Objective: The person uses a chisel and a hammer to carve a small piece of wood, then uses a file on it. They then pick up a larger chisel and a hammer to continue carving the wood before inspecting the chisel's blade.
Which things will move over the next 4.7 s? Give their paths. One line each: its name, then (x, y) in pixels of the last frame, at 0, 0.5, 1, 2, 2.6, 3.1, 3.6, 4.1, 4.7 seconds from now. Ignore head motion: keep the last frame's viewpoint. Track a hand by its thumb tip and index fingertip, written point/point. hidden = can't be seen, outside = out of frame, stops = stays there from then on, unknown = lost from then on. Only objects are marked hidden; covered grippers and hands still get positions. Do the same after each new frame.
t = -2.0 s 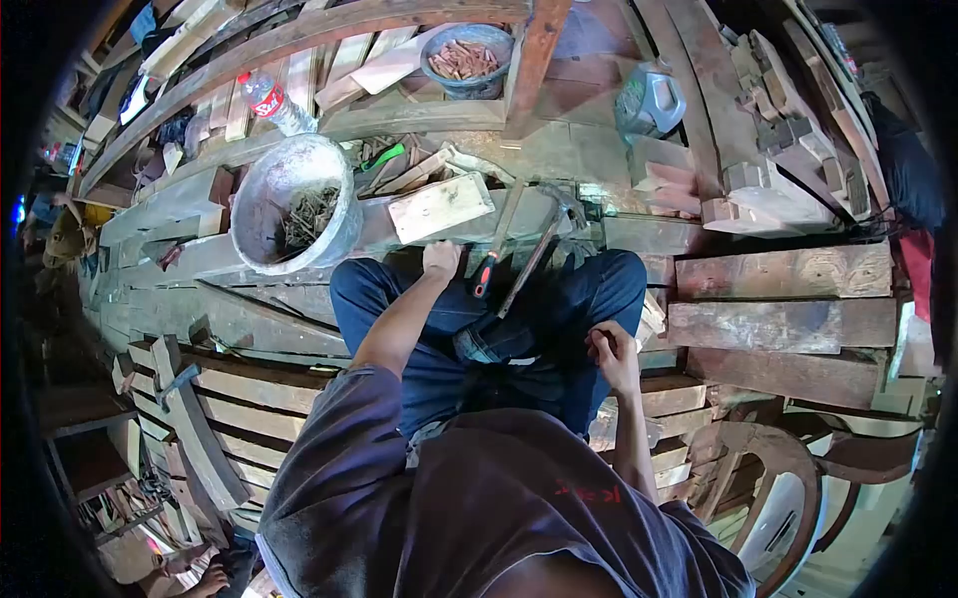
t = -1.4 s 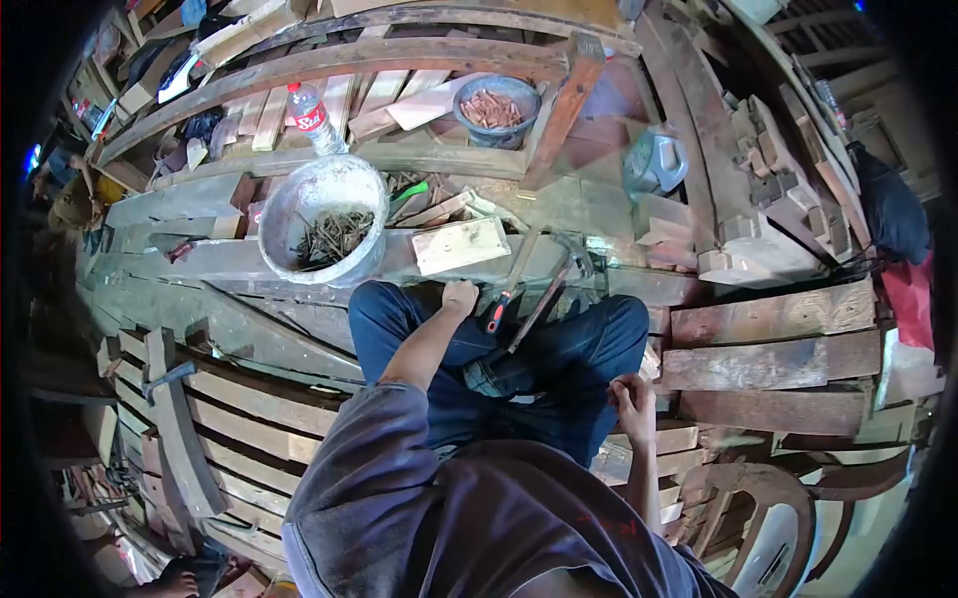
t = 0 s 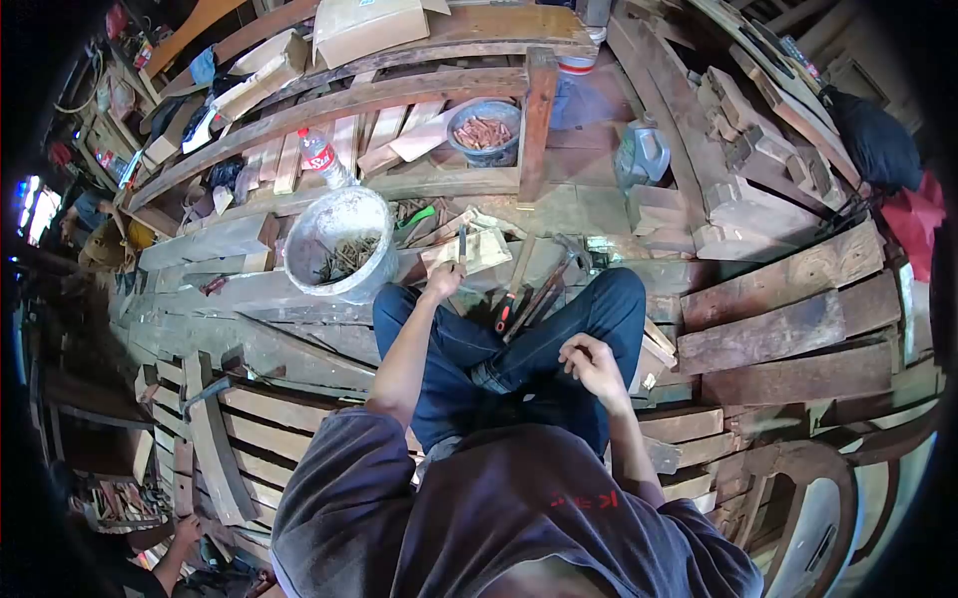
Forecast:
flat file with a red and black handle: (516, 280) (516, 280) (516, 280) (516, 280) (524, 266) (523, 262) (491, 270) (493, 272) (510, 265)
left hand: (458, 265)/(461, 274) (467, 257)/(463, 261) (470, 248)/(454, 254) (468, 254)/(463, 246) (465, 252)/(463, 241) (469, 253)/(463, 248) (467, 254)/(457, 252) (468, 253)/(462, 251) (456, 257)/(454, 253)
right hand: (570, 352)/(564, 355) (557, 351)/(550, 355) (522, 309)/(518, 310) (507, 289)/(513, 293) (513, 283)/(515, 285) (516, 287)/(519, 287) (495, 294)/(503, 290) (493, 298)/(503, 303) (505, 284)/(511, 295)

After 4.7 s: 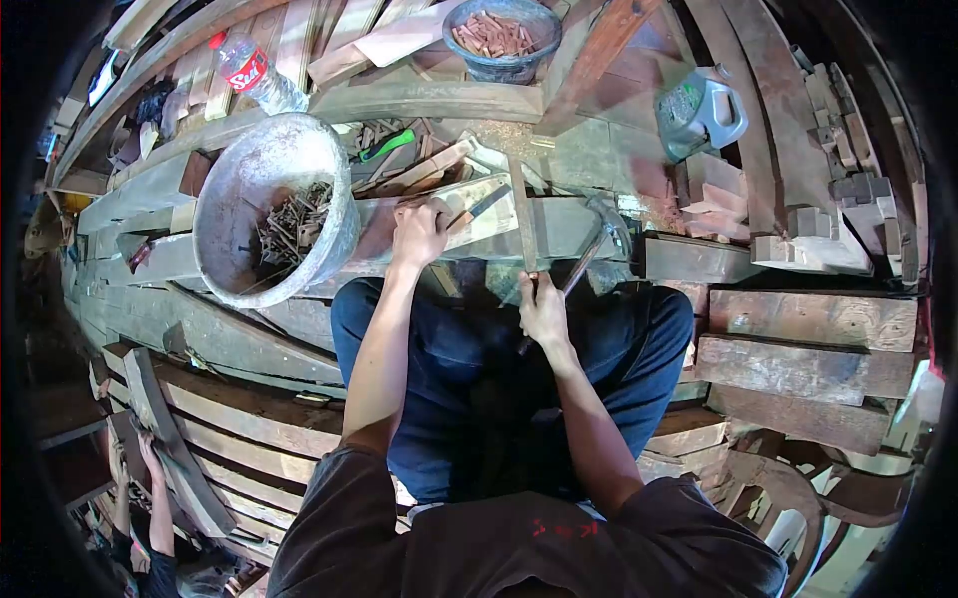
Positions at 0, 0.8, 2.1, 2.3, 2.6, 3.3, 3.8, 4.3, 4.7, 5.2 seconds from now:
small knife-like chisel with a wooden handle: (472, 214) (475, 214) (470, 211) (471, 211) (471, 211) (471, 210) (469, 204) (478, 194) (475, 195) (468, 211)
flat file with a red and black handle: (528, 239) (529, 241) (515, 248) (513, 245) (510, 246) (532, 244) (542, 259) (531, 260) stops
left hand: (449, 221)/(446, 213) (466, 227)/(456, 221) (464, 223)/(451, 210) (466, 218)/(453, 211) (463, 219)/(452, 210) (467, 226)/(453, 215) (459, 219)/(454, 219) (467, 212)/(468, 213) (466, 211)/(467, 213) (449, 224)/(452, 213)
right hand: (523, 275)/(528, 286) (526, 278)/(530, 289) (518, 284)/(525, 287) (518, 285)/(524, 291) (517, 283)/(521, 290) (529, 280)/(537, 281) (532, 296)/(543, 291) (516, 297)/(535, 299) (517, 296)/(531, 295) (526, 270)/(539, 273)

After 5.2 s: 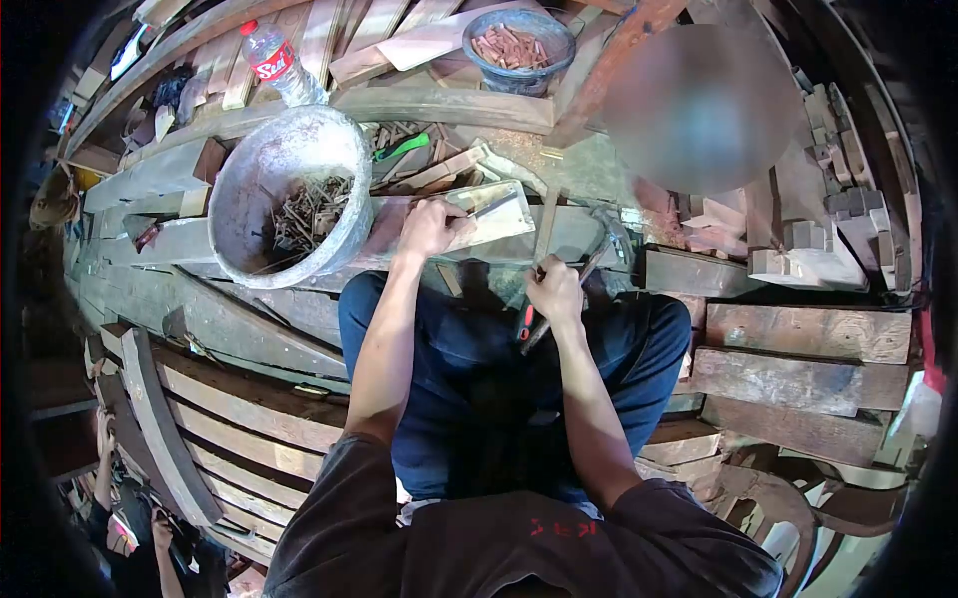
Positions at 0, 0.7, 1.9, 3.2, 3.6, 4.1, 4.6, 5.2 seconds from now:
small knife-like chisel with a wooden handle: (479, 212) (477, 211) (505, 255) (534, 229) (516, 231) stops
left hand: (461, 223)/(464, 213) (464, 230)/(460, 213) (508, 270)/(498, 247) (496, 223)/(498, 223) (513, 245)/(512, 246) (511, 242)/(507, 247) (515, 249)/(513, 248) (515, 251)/(514, 248)
right hand: (532, 271)/(544, 275) (559, 289)/(576, 296) (510, 242)/(500, 254) (537, 248)/(536, 262) (522, 252)/(519, 269) (520, 254)/(506, 265) stops

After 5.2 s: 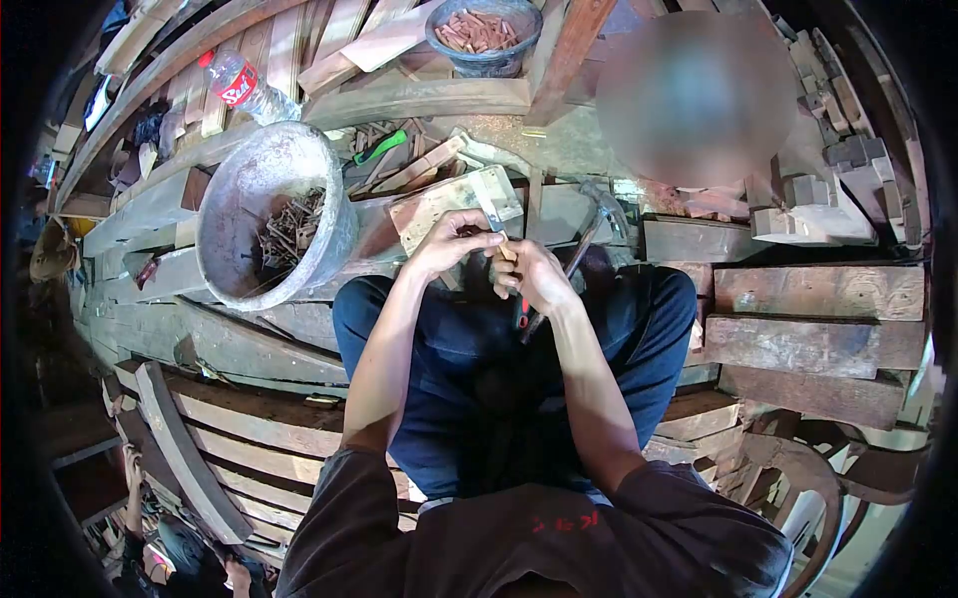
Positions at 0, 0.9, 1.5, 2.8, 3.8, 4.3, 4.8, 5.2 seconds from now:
small knife-like chisel with a wooden handle: (495, 224) (484, 203) stops
left hand: (498, 240)/(497, 237) (480, 209)/(484, 210) (474, 205)/(476, 212) (473, 210)/(481, 214) (470, 209)/(487, 197) (482, 216)/(488, 194) stops
right hand: (510, 241)/(493, 256) (515, 236)/(506, 249) (500, 249)/(503, 249) (523, 235)/(513, 235) (513, 240)/(507, 235) (515, 239)/(514, 228) stops

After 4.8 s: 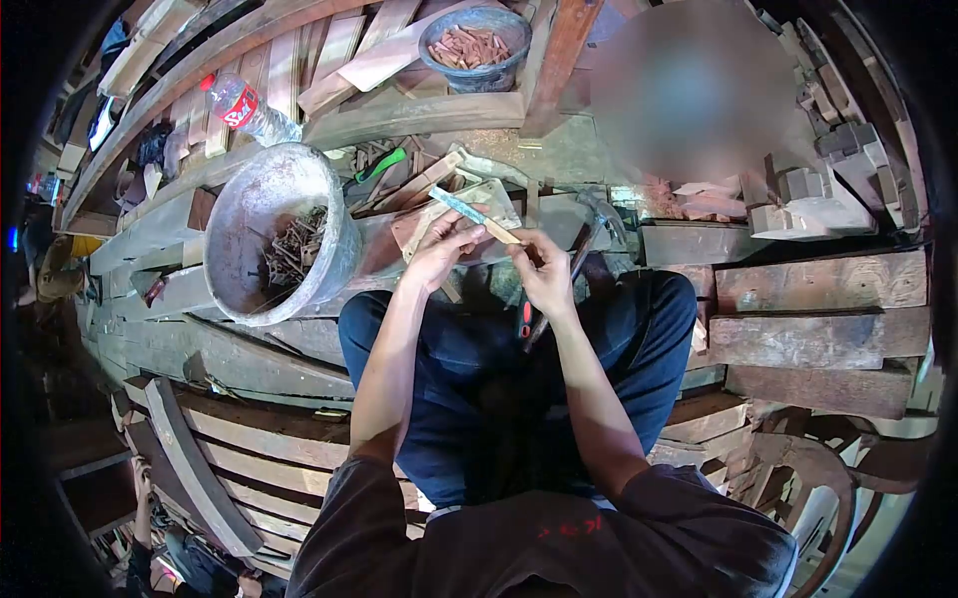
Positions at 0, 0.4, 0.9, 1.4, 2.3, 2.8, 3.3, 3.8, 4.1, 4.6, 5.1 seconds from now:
left hand: (477, 232)/(484, 210) (482, 232)/(485, 208) (477, 231)/(484, 215) (481, 233)/(484, 217) (487, 232)/(490, 233) (483, 227)/(484, 219) (470, 216)/(465, 215) (484, 252)/(484, 261) (473, 246)/(470, 244) (452, 229)/(451, 216) (461, 228)/(463, 215)
right hand: (515, 250)/(512, 239) (516, 250)/(511, 239) (515, 247)/(510, 239) (518, 245)/(510, 243) (529, 238)/(520, 238) (517, 243)/(510, 244) (511, 214)/(504, 220) (509, 210)/(505, 216) (506, 216)/(505, 217) (489, 227)/(488, 214) (488, 242)/(489, 229)

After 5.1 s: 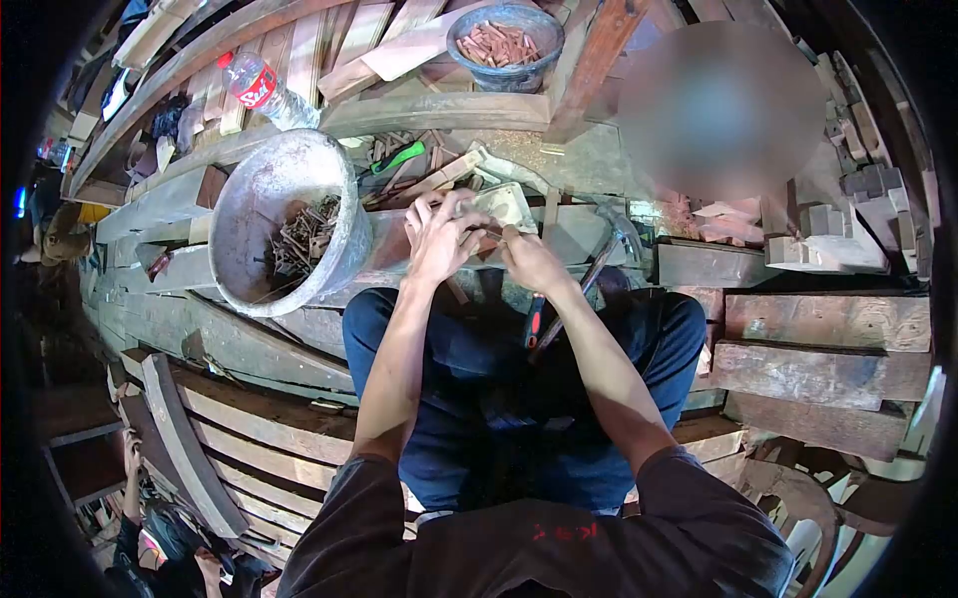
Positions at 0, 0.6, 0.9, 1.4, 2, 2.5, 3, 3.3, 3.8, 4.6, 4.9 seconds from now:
small knife-like chisel with a wooden handle: (491, 229) (519, 213) (520, 211) (514, 211) (511, 214) (499, 217) (492, 221) (497, 216) (502, 217) (489, 210) (490, 207)
left hand: (476, 233)/(480, 220) (432, 201)/(429, 195) (434, 202)/(433, 196) (438, 204)/(439, 198) (441, 206)/(442, 200) (476, 212)/(479, 210) (484, 220)/(483, 220) (476, 206)/(480, 210) (482, 219)/(484, 221) (458, 201)/(463, 203) (438, 199)/(437, 197)
right hand: (503, 248)/(505, 235) (517, 229)/(515, 238) (517, 227)/(513, 235) (515, 226)/(507, 234) (515, 227)/(506, 239) (501, 232)/(491, 238) (492, 243)/(484, 256) (497, 235)/(491, 252) (501, 233)/(494, 250) (493, 226)/(483, 241) (495, 219)/(484, 236)

